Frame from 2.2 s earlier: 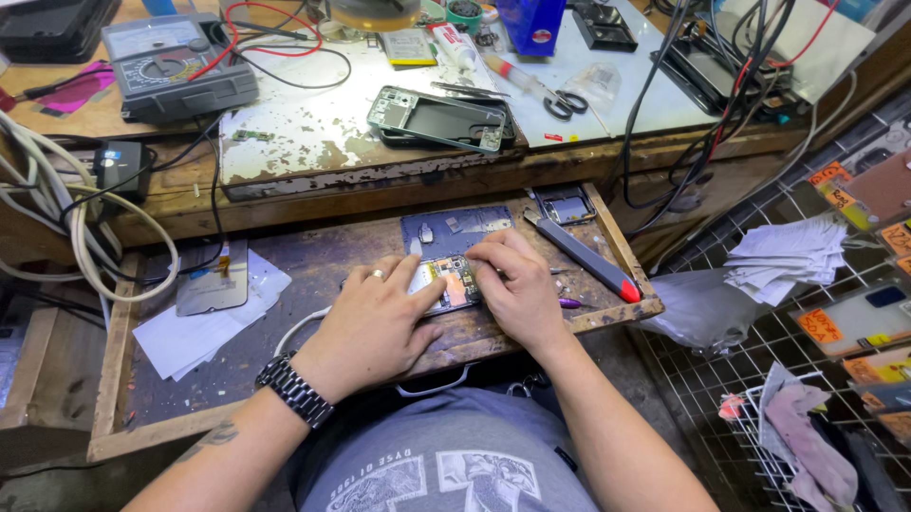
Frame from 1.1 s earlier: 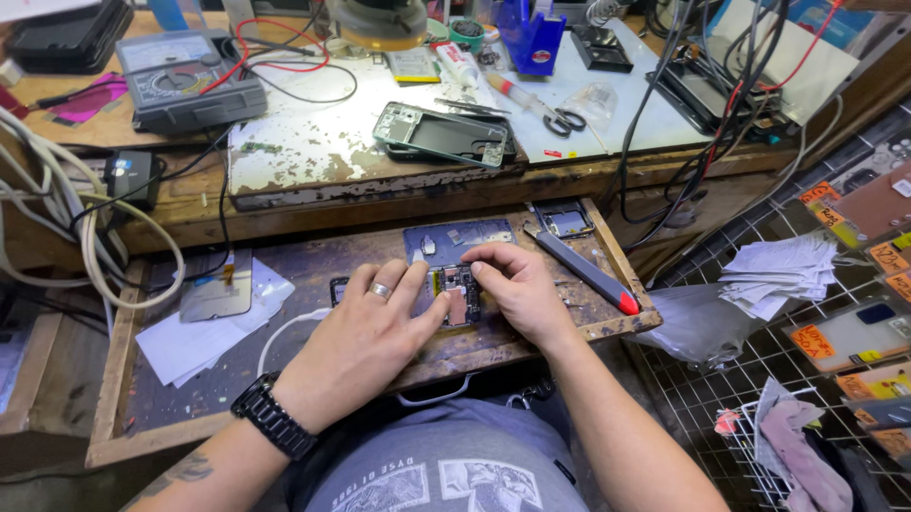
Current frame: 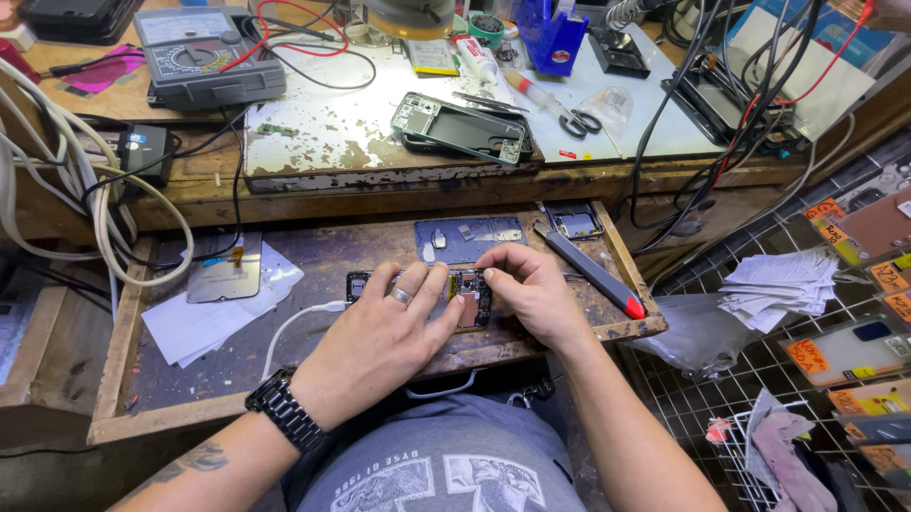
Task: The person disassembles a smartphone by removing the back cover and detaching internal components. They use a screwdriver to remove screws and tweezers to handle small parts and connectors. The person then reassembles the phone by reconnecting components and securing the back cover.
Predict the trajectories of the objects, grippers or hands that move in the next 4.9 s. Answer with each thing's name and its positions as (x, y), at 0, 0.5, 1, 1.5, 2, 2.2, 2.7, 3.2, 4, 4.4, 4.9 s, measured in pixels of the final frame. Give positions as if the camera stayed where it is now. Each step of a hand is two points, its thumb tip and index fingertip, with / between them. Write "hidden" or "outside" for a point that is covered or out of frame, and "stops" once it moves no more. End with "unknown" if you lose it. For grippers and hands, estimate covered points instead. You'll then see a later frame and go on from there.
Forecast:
black smartphone with open back and white charging cable: (423, 297) (423, 301) (423, 299) (435, 284) (414, 267) (414, 266) (409, 268) (404, 261) (405, 261) (393, 257) (392, 257)
left hand: (435, 332)/(455, 291) (436, 335)/(455, 293) (434, 336)/(454, 295) (435, 295)/(463, 251) (395, 236)/(434, 236) (388, 239)/(440, 254) (378, 231)/(437, 253) (372, 226)/(431, 248) (370, 224)/(432, 251) (353, 216)/(425, 248) (354, 212)/(424, 248)
right hand: (486, 272)/(478, 269) (486, 275)/(479, 272) (492, 277)/(481, 271) (487, 257)/(466, 219) (453, 264)/(442, 228) (454, 260)/(444, 226) (460, 267)/(452, 229) (459, 275)/(449, 253) (459, 274)/(448, 264) (447, 254)/(440, 256) (441, 258)/(438, 256)

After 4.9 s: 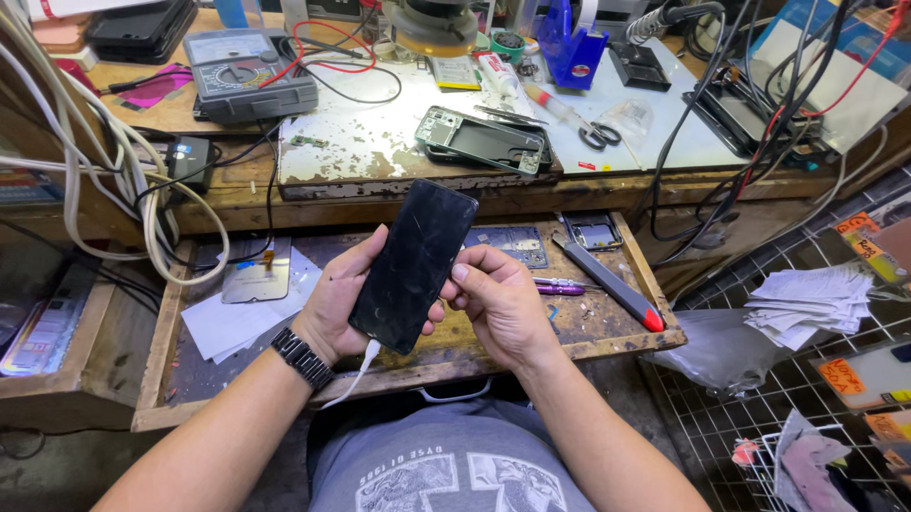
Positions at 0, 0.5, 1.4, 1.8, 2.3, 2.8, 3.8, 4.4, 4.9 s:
black smartphone with open back and white charging cable: (414, 266) (419, 267) (430, 270) (430, 270) (432, 272) (428, 278) stops
left hand: (379, 224)/(444, 258) (378, 227)/(441, 265) (396, 233)/(455, 268) (395, 230)/(456, 267) (395, 231)/(456, 265) (395, 238)/(454, 275) stops
right hand: (460, 268)/(458, 266) (460, 269)/(455, 269) (472, 275)/(467, 275) (473, 275)/(467, 277) (472, 277)/(466, 282) (469, 285)/(467, 285) (470, 289)/(468, 292) stops

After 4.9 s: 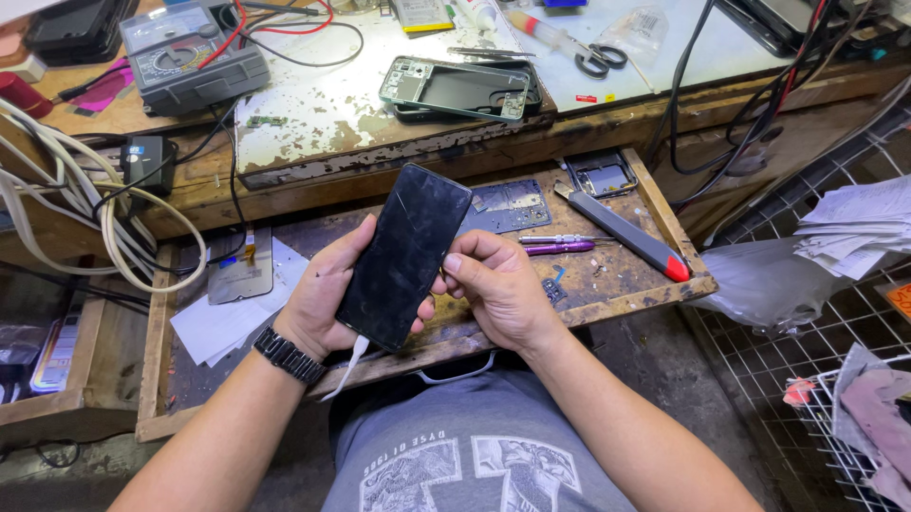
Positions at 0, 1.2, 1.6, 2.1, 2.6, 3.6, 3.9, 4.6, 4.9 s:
black smartphone with open back and white charging cable: (404, 257) (406, 258) (407, 257) (414, 259) (419, 261) (423, 265) (422, 252) (416, 260) (416, 264)
left hand: (365, 215)/(435, 250) (367, 215)/(436, 252) (367, 215)/(436, 251) (380, 227)/(418, 225) (448, 294)/(416, 223) (445, 294)/(427, 232) (441, 291)/(419, 228) stops

